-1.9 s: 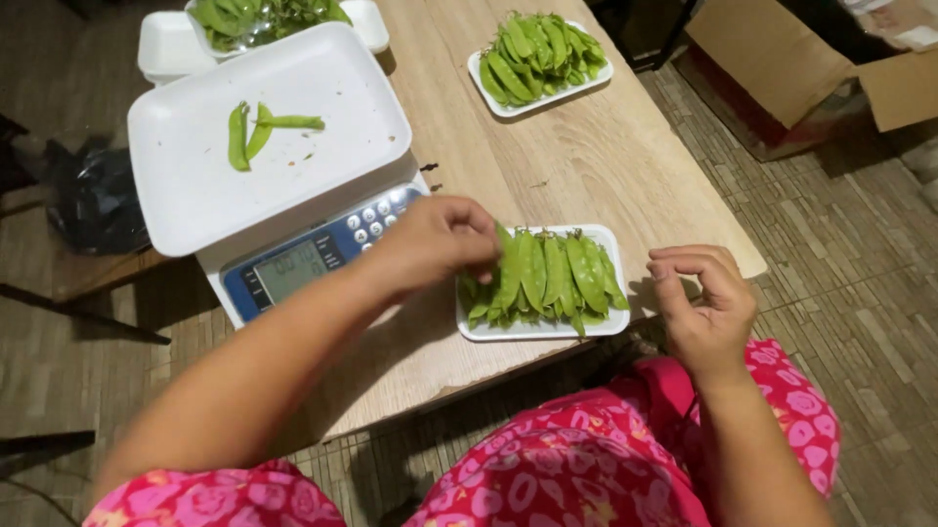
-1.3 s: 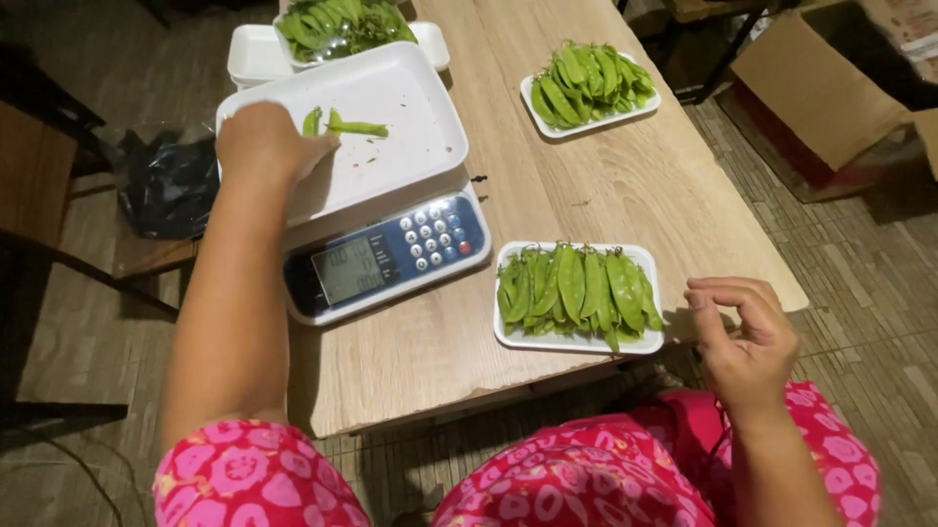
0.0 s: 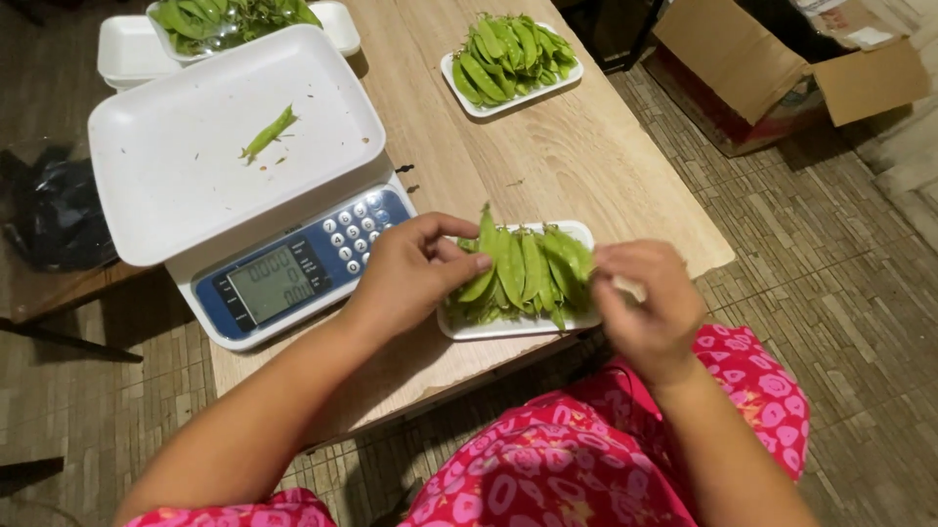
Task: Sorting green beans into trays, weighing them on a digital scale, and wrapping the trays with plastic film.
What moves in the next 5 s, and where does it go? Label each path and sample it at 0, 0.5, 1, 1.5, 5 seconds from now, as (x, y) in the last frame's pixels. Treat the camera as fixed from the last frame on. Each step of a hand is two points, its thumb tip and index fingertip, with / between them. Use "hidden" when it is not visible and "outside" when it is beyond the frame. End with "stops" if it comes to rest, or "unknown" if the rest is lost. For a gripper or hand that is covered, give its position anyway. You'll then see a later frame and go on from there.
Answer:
slender green pea pod: (268, 133) (268, 133) (355, 174) (455, 221) hidden
curved green pea pod: (572, 253) (561, 271) hidden hidden hidden
left hand: (491, 264)/(479, 235) (417, 200)/(418, 192) (284, 106)/(276, 114) (454, 234)/(435, 234) unknown
right hand: (590, 266)/(597, 268) (572, 297)/(564, 289) (614, 281)/(608, 278) (614, 288)/(610, 284) outside

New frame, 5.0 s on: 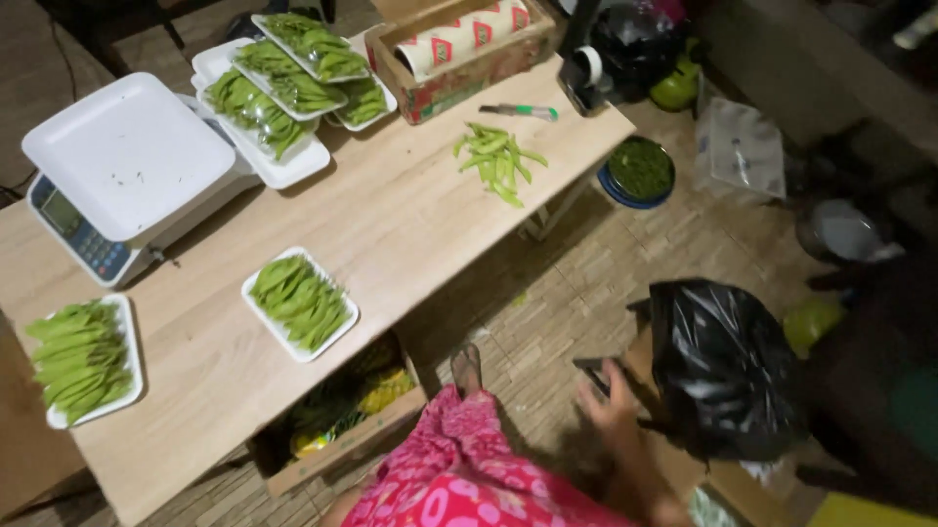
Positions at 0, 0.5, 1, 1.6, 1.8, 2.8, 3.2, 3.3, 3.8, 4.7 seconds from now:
white foam tray of pea pods: (299, 303) (299, 303) (299, 303) (299, 303) (299, 303) (299, 303) (299, 303) (349, 413) (395, 398) (617, 291)
green and silver utility knife: (520, 110) (520, 110) (520, 110) (632, 291) (635, 297) (489, 311) stops
pile of loose pea pods: (495, 158) (495, 158) (501, 310) (498, 309) (464, 309) stops
right hand: (573, 389)/(589, 365) (512, 301)/(533, 261) (506, 324)/(508, 290) (650, 316)/(642, 293) (649, 312)/(644, 295) (506, 329)/(503, 310) (379, 354)/(368, 350) (370, 357)/(357, 355) (434, 351)/(423, 343) (663, 304)/(659, 292)

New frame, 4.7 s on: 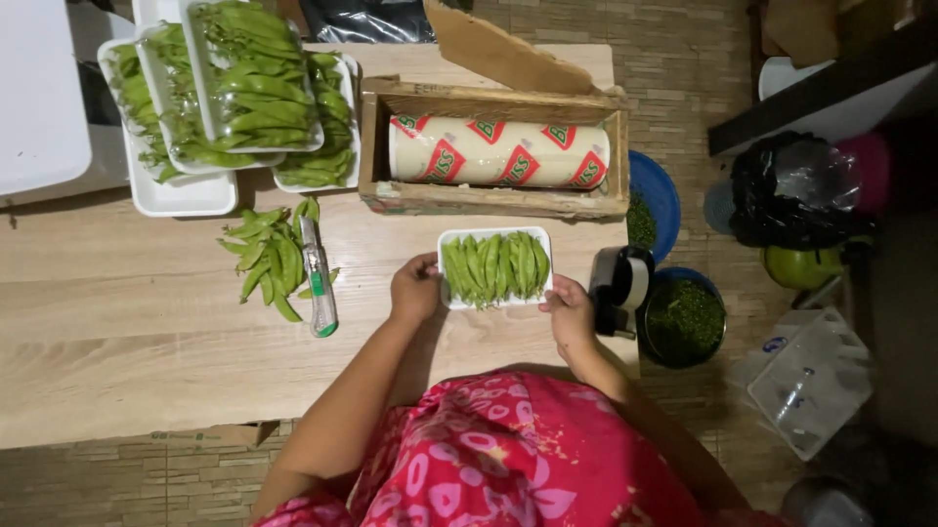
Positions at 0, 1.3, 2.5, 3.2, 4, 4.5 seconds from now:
roll of plastic film with red labels: (498, 152) (498, 165) (505, 169) (504, 182) stops
left hand: (437, 271)/(440, 257) (482, 183)/(481, 159) (438, 150)/(430, 138) (415, 127)/(426, 139) (436, 318)/(412, 292) (442, 329)/(423, 326)
right hand: (550, 293)/(554, 277) (528, 169)/(531, 165) (563, 156)/(567, 155) (706, 130)/(694, 138) (542, 319)/(569, 297) (539, 324)/(551, 324)

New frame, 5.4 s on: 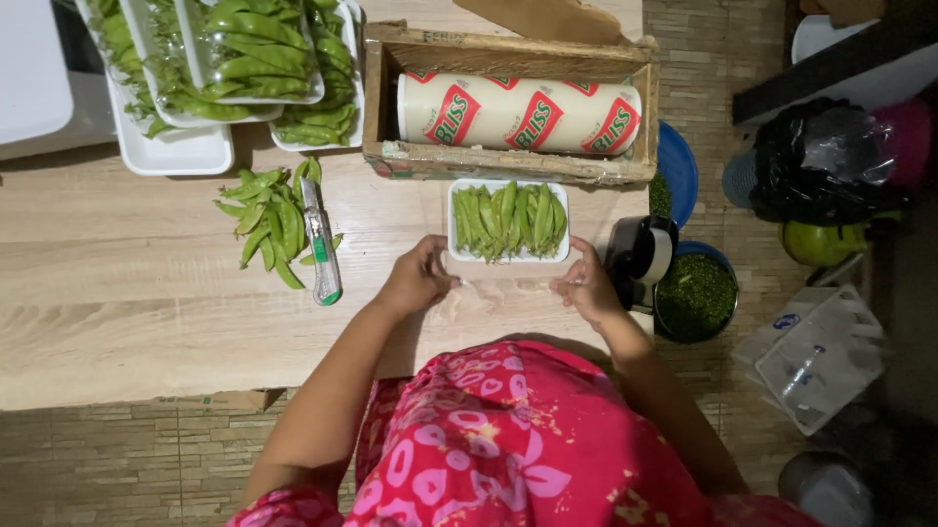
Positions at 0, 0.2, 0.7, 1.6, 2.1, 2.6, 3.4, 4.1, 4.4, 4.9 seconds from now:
white foam tray of pea pods: (509, 221) (510, 222) (512, 222) (517, 221) (515, 224) (514, 223) (512, 227) (514, 212) (520, 198) (520, 166)
left hand: (456, 284)/(453, 249) (452, 252)/(448, 248) (448, 232)/(444, 234) (483, 174)/(459, 196) (495, 186)/(451, 209) (502, 185)/(451, 205) (491, 209)/(458, 193) (499, 203)/(463, 175) (512, 186)/(469, 155) (505, 164)/(463, 123)
right hand: (552, 286)/(569, 240) (565, 258)/(572, 237) (575, 252)/(584, 239) (633, 209)/(587, 201) (573, 199)/(574, 203) (551, 190)/(558, 210) (562, 201)/(570, 214) (551, 209)/(570, 176) (568, 193)/(599, 170) (563, 179)/(609, 157)

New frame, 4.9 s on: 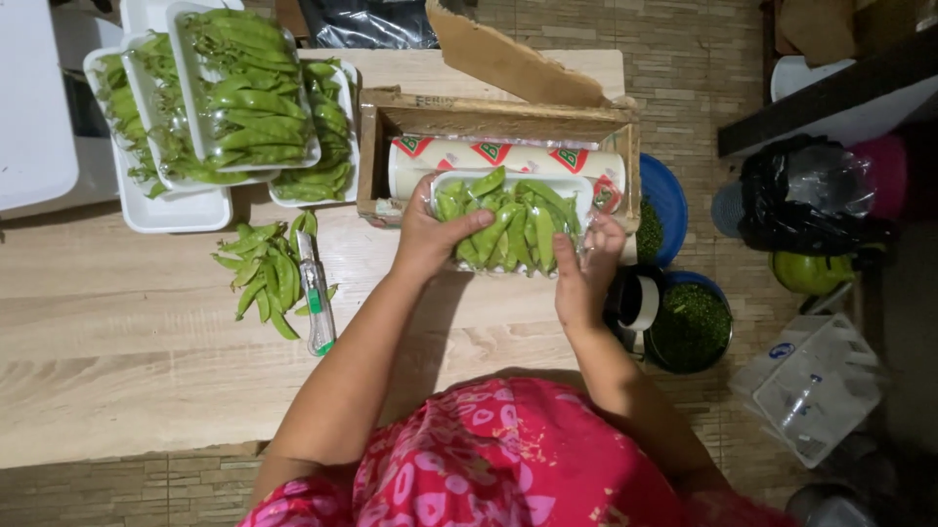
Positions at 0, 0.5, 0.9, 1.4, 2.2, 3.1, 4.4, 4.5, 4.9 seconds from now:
white foam tray of pea pods: (510, 221) (515, 213) (525, 172) (520, 95) (515, 56) (517, 50) (516, 59) (496, 36) (479, 19)
green and silver utility knife: (314, 291) (314, 291) (314, 291) hidden hidden (452, 290) hidden hidden (492, 296)
left hand: (496, 219)/(456, 179) (498, 222)/(459, 171) (366, 154)/(421, 161) (382, 20)/(483, 48) (489, 82)/(486, 49) (491, 82)/(486, 43) (489, 89)/(485, 52) (472, 68)/(467, 33) (455, 67)/(443, 34)
right hand: (552, 231)/(595, 208) (519, 252)/(591, 194) (531, 217)/(608, 156) (521, 131)/(606, 83) (466, 219)/(475, 195) (453, 303)/(451, 271) (612, 180)/(595, 159) (680, 164)/(683, 165) (515, 319)/(506, 298)

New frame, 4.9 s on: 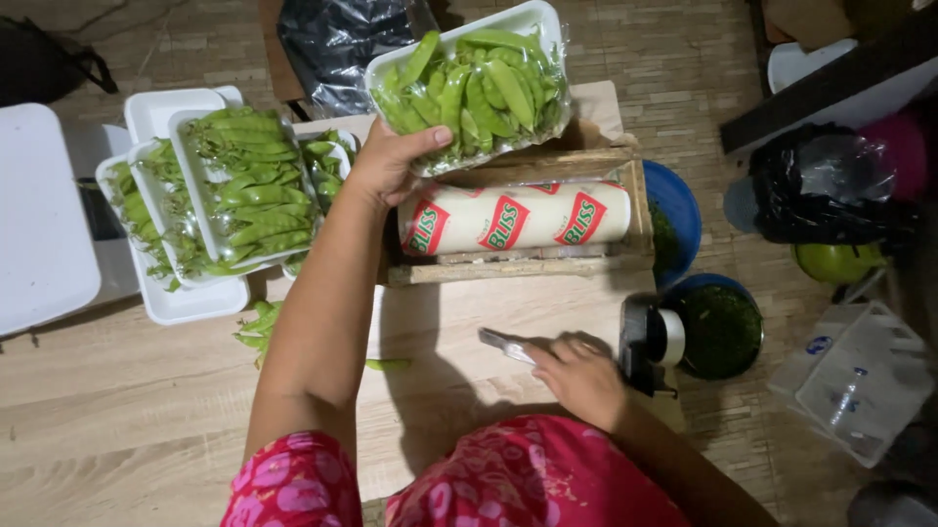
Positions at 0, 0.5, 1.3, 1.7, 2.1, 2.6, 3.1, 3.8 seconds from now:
white foam tray of pea pods: (469, 88) (469, 126) (546, 450) outside outside outside outside outside
green and silver utility knife: (513, 348) (470, 347) stops
roll of plastic film with red labels: (514, 218) (517, 229) (515, 252) stops
left hand: (450, 137)/(435, 104) (458, 187)/(435, 139) (490, 491)/(508, 446) outside/(539, 443) outside/(538, 461) outside/(531, 465) outside/(547, 462) outside/(540, 467)
right hand: (540, 368)/(527, 347) (440, 271)/(464, 221) (629, 485)/(574, 408) outside/(552, 436) outside/(657, 508) (619, 504)/(616, 512) (617, 488)/(606, 506) (611, 501)/(609, 478)

